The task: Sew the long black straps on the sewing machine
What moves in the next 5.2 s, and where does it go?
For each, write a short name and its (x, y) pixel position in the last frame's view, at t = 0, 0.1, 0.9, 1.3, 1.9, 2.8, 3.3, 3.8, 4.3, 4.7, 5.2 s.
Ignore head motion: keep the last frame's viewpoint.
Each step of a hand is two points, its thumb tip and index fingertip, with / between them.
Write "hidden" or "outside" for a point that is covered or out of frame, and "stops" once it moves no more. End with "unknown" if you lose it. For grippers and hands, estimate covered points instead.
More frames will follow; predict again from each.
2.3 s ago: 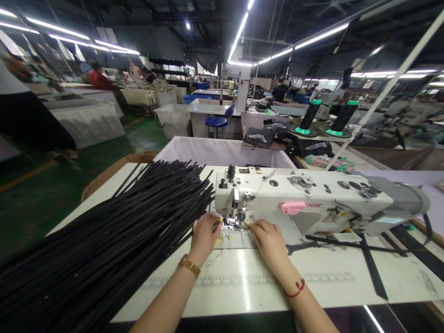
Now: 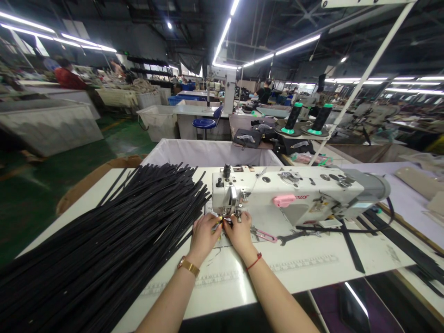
long black strap: (391, 212) (391, 212) (391, 212) (391, 212) (391, 212) (350, 231) outside (217, 307) (226, 259) stops
left hand: (219, 225)/(222, 220) (218, 225)/(222, 220) (217, 225)/(219, 225) (227, 206)/(230, 201) (214, 237)/(217, 235) (221, 260)/(219, 251) unknown
right hand: (226, 221)/(226, 219) (226, 220)/(226, 219) (229, 218)/(228, 217) (237, 215)/(235, 215) (244, 215)/(242, 216) (363, 249)/(352, 250) outside outside/(264, 332) (229, 270)/(225, 255) (227, 261)/(224, 249) (228, 262)/(223, 250)

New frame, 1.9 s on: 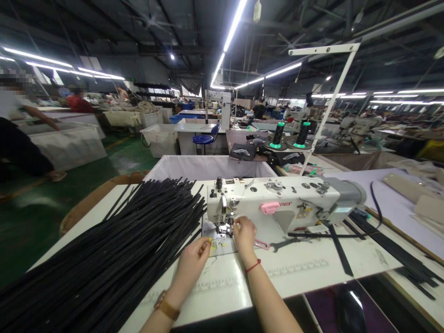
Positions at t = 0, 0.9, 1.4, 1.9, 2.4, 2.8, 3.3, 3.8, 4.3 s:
long black strap: (379, 213) (335, 235) outside (211, 299) (221, 266) (220, 267) (220, 268) (224, 275) (223, 273)
left hand: (209, 244)/(212, 242) (216, 265)/(215, 258) unknown
right hand: (237, 223)/(235, 224) (345, 250)/(337, 253) outside outside/(252, 328) (222, 273)/(220, 262) (221, 265)/(219, 256) (222, 267)/(218, 256) (228, 231)/(231, 231) (233, 224)/(232, 228)

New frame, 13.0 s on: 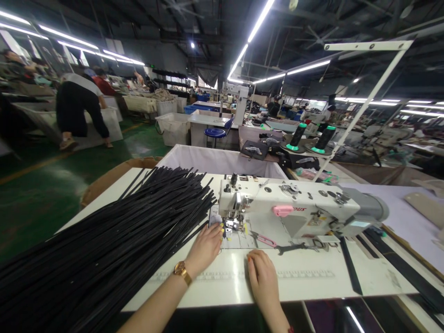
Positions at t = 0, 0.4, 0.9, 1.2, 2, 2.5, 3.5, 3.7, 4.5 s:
long black strap: (225, 229) (223, 225) (220, 219) (219, 214) (219, 219) (223, 227) (228, 275) (228, 284) (231, 285)
left hand: (220, 239)/(226, 232) (220, 238)/(226, 231) (218, 217)/(222, 218) (223, 218)/(227, 212) (220, 221)/(220, 220) (218, 232)/(220, 231) unknown
right hand: (251, 260)/(247, 258) (249, 261)/(245, 259) (250, 261)/(246, 261) (250, 260)/(246, 260) (250, 260)/(246, 262) (250, 260)/(246, 262) (230, 293)/(228, 275) (228, 320)/(234, 288) unknown

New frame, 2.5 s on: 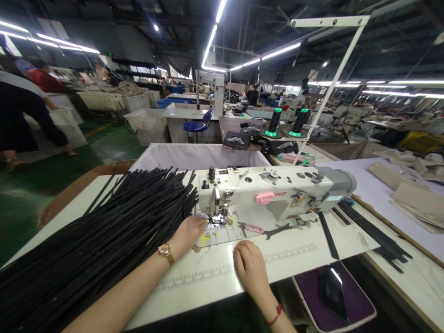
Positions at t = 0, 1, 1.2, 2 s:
long black strap: (209, 223) (216, 271) (216, 281) (222, 279)
right hand: (238, 251)/(235, 254) (220, 289)/(217, 271) (220, 316)/(224, 282) unknown

